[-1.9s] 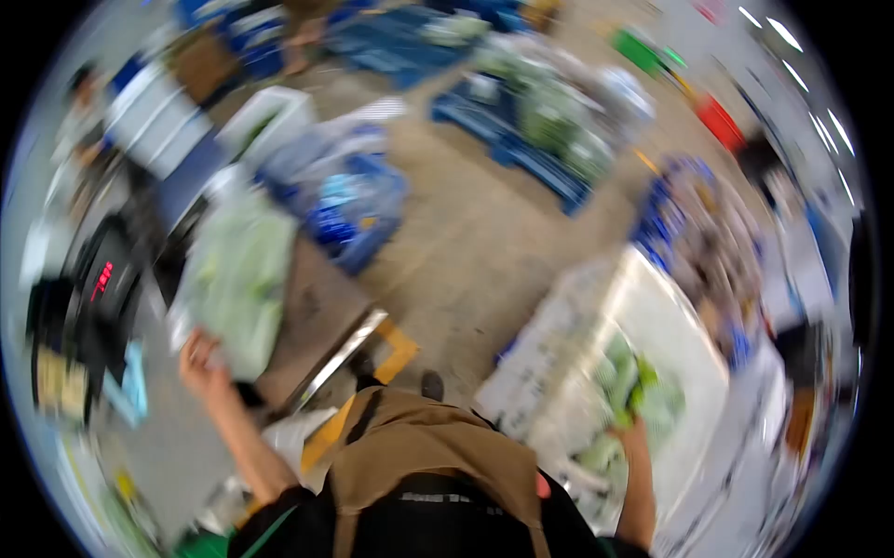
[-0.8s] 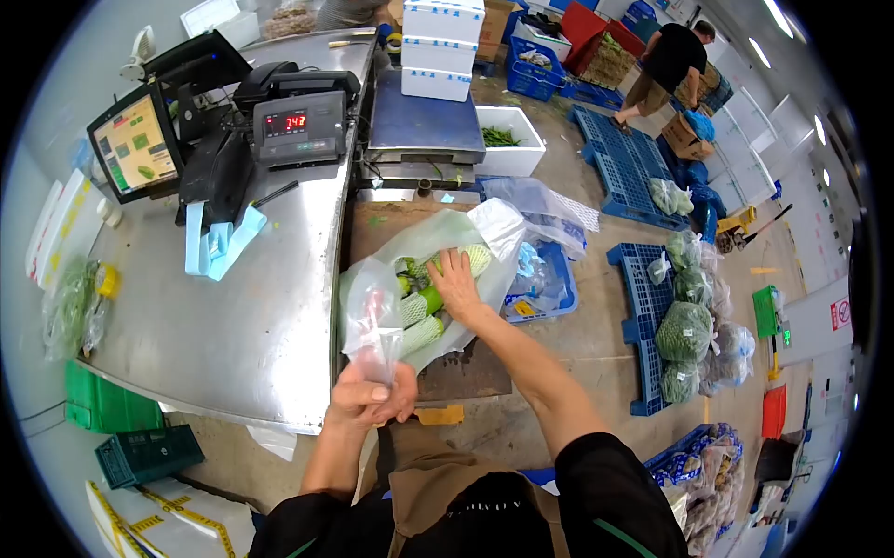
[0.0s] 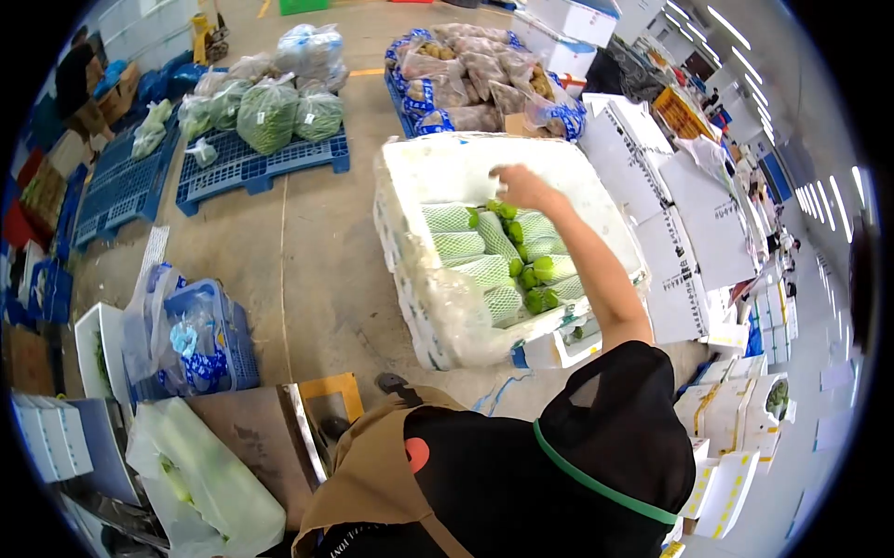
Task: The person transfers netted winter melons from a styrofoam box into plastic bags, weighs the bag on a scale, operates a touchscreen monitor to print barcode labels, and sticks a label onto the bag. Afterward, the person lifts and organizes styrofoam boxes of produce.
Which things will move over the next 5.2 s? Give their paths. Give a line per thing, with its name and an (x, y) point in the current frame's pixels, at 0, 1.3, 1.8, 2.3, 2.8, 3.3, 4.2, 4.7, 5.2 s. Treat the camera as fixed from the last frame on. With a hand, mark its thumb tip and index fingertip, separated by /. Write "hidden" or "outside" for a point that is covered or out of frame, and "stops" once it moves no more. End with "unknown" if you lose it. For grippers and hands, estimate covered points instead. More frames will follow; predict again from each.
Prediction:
translucent plastic bag: (203, 481) outside (170, 548) (190, 478) (206, 474) (207, 475) (179, 547) (172, 511) (202, 473)
netted green winter melon: (532, 227) (159, 529) (202, 538) hidden hidden hidden outside hidden hidden
netted green winter melon: (448, 218) (448, 218) (448, 218) (448, 218) (437, 216) (449, 216) (156, 437) (226, 512) hidden
right hand: (498, 192)/(491, 176) (170, 466)/(138, 480) (208, 485)/(201, 498) (462, 161)/(457, 153) (432, 230)/(423, 203) (410, 224)/(407, 201) (136, 411)/(119, 377) (202, 496)/(190, 488) (498, 145)/(498, 131)

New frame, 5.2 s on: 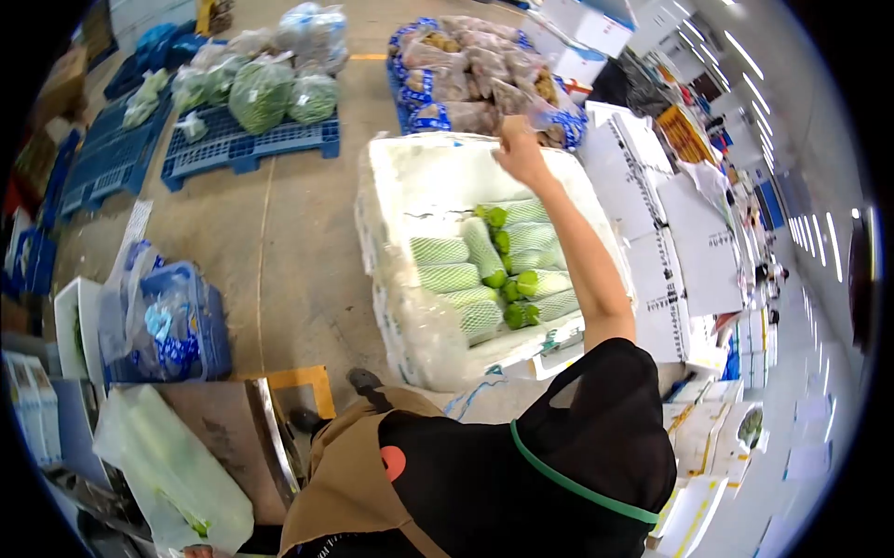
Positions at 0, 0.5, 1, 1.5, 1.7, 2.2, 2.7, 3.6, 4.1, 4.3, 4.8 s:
translucent plastic bag: (170, 472) (180, 464) (182, 468) (165, 533) (155, 550) outside (147, 556) (177, 464) (169, 531) (167, 544) outside
netted green winter melon: (528, 237) (528, 237) (536, 240) (554, 174) (369, 139) (137, 504) (130, 537) hidden hidden hidden hidden
netted green winter melon: (521, 213) (521, 213) (521, 213) hidden hidden hidden hidden (519, 213) (520, 156) (410, 103) (143, 543)
left hand: outside (198, 554)/(188, 544) outside/(194, 547) outside outside outside outside (186, 543)/(171, 531) (186, 548)/(177, 543) outside outside
right hand: (496, 152)/(498, 137) (514, 251)/(508, 221) (512, 253)/(501, 236) (594, 170)/(606, 146) (460, 123)/(466, 61) (149, 524)/(142, 506) (124, 267)/(119, 252) (504, 221)/(490, 204) (545, 148)/(553, 123) (492, 97)/(495, 55) (139, 523)/(116, 507)

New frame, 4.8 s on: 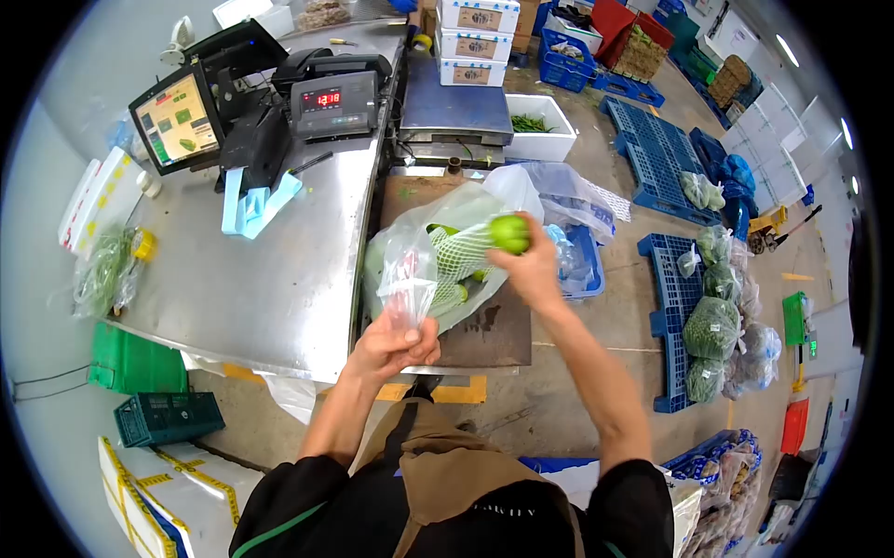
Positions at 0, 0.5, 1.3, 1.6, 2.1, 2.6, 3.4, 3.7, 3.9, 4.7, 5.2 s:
translucent plastic bag: (444, 251) (478, 251) (519, 331) (520, 333) (507, 311) (466, 253) (525, 331) (501, 313) (509, 318) (500, 326) (486, 272)
netted green winter melon: (475, 247) (443, 297) (443, 297) (443, 297) (443, 297) hidden hidden hidden hidden hidden hidden
netted green winter melon: hidden hidden outside outside (726, 495) (477, 268) hidden hidden hidden hidden hidden
netted green winter melon: hidden hidden outside outside outside outside outside outside outside (711, 448) (474, 291)
left hand: (414, 333)/(435, 291) (383, 316)/(393, 301) (415, 311)/(416, 316) (420, 319)/(416, 324) (442, 348)/(447, 306) (411, 354)/(431, 321) (456, 306)/(476, 290) (413, 282)/(432, 264) (426, 304)/(421, 278) (452, 362)/(459, 313) (414, 352)/(414, 330)
right hand: (496, 254)/(511, 221) (523, 308)/(513, 283) (605, 550)/outside (608, 549)/outside (714, 496)/(754, 467) (449, 296)/(428, 281) outside outside outside (739, 474)/(748, 456) (494, 298)/(496, 278)

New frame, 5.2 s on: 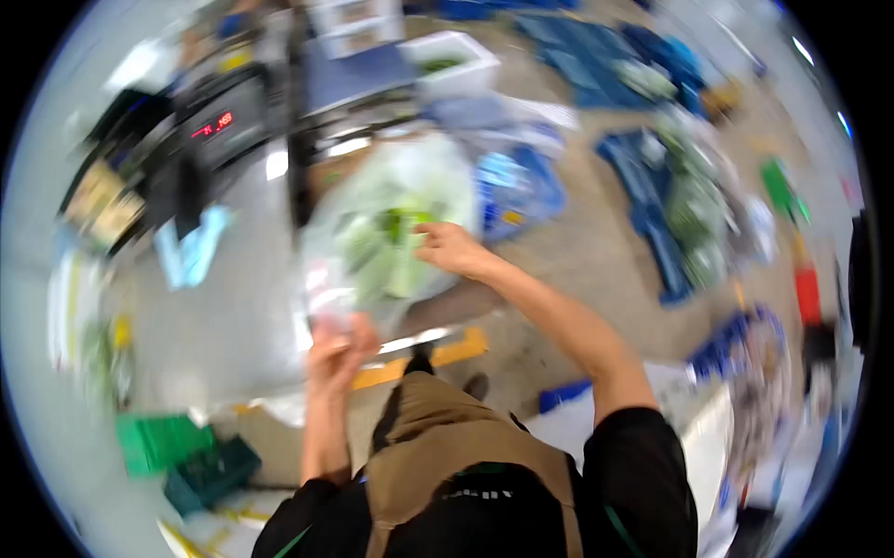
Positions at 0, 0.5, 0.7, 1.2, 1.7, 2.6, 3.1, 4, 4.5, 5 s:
translucent plastic bag: (391, 234) (412, 236) (399, 231) (401, 231) (387, 227) (394, 226) (384, 221) stops
netted green winter melon: (651, 455) (651, 455) (651, 455) (638, 419) (580, 301) hidden hidden hidden hidden hidden
netted green winter melon: (661, 484) (661, 484) (661, 484) (661, 484) (661, 484) (661, 484) (662, 486) (694, 499) (769, 468) (430, 262)
netted green winter melon: (635, 471) (635, 471) (635, 471) (635, 471) (635, 471) (635, 471) (635, 471) (644, 483) (618, 278) (383, 252)
left hand: (341, 343)/(338, 320) (351, 300)/(356, 287) (328, 281)/(343, 261) (359, 316)/(351, 285) (350, 318)/(363, 271) (322, 248)/(339, 239) (719, 449)/(735, 434) (650, 500)/(657, 491) (652, 262)/(654, 276) (396, 223)/(405, 233)
right hand: (427, 254)/(426, 232) (713, 460)/(718, 452) (645, 458)/(665, 437) (658, 458)/(668, 451) (585, 326)/(578, 271) (727, 451)/(735, 440) (660, 486)/(674, 471) (711, 509)/(718, 507) (786, 491)/(803, 464) (403, 215)/(395, 230)

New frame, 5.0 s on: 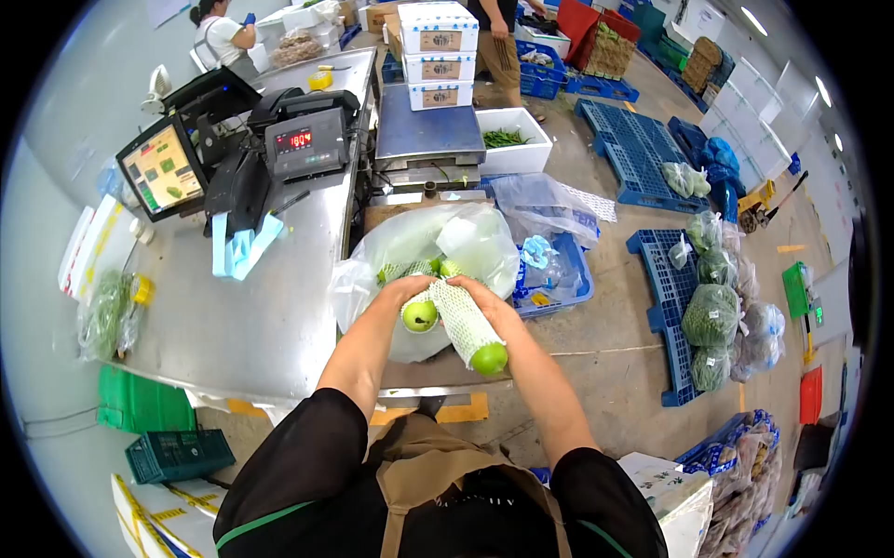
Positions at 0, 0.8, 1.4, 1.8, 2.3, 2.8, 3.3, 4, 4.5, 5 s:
translucent plastic bag: (426, 272) (446, 268) (453, 267) (447, 264) (447, 264) (447, 264) (447, 264) (436, 264) (431, 273) (442, 279)
netted green winter melon: (467, 325) (486, 272) (486, 272) (486, 272) (486, 272) (486, 272) hidden hidden hidden hidden
netted green winter melon: (420, 306) (467, 232) (467, 232) (467, 232) (467, 232) (467, 232) hidden hidden hidden hidden
netted green winter melon: outside outside outside outside outside outside (485, 270) (399, 248) stops
netted green winter melon: outside outside outside outside outside outside (633, 409) (420, 239) stops
left hand: (441, 283)/(446, 293) (451, 215)/(456, 170) (490, 243)/(499, 229) (679, 542)/(692, 540) outside (717, 551)/(741, 517) (460, 246)/(465, 248) (409, 377)/(402, 366) (352, 295)/(342, 291) (416, 276)/(399, 253)
right hand: (453, 279)/(442, 290) (517, 254)/(546, 248) (669, 406)/(681, 373) outside outside outside (660, 371)/(627, 370) (436, 229)/(452, 230) (444, 291)/(443, 269) (466, 348)/(462, 344)

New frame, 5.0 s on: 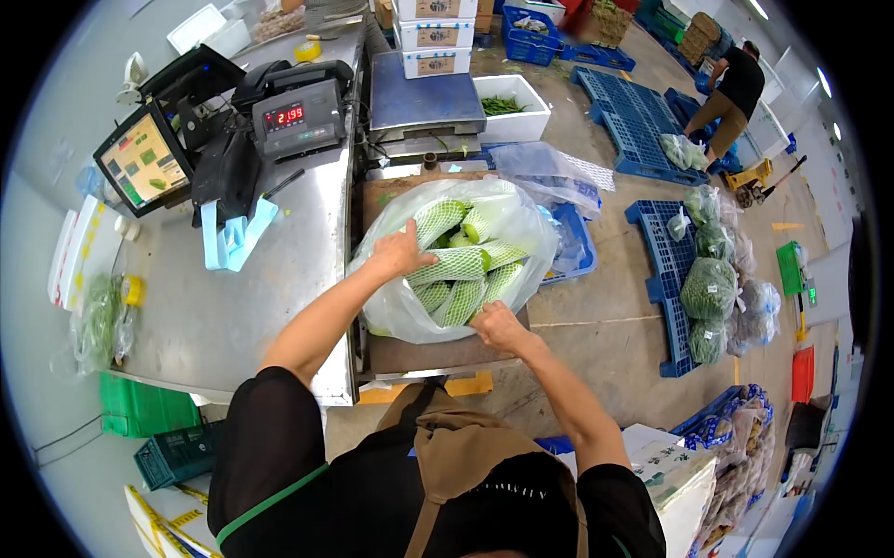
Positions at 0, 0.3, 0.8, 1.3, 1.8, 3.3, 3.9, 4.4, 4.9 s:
netted green winter melon: hidden hidden hidden hidden hidden (604, 542) (615, 534) (717, 541) (499, 330)
netted green winter melon: hidden hidden hidden hidden hidden outside outside outside (630, 423)
left hand: (430, 261)/(409, 235) (424, 251)/(406, 231) (413, 265)/(405, 224) (457, 282)/(467, 243) (456, 332)/(470, 291) (614, 552)/(621, 544) (613, 545)/(614, 535) (720, 525)/(723, 527) (517, 302)/(511, 302)
right hand: (482, 332)/(478, 327) (485, 324)/(488, 322) (480, 322)/(485, 316) (496, 335)/(493, 322) (587, 357)/(583, 342) outside/(614, 553) outside/(651, 557) outside/(730, 539) (632, 390)/(618, 384)

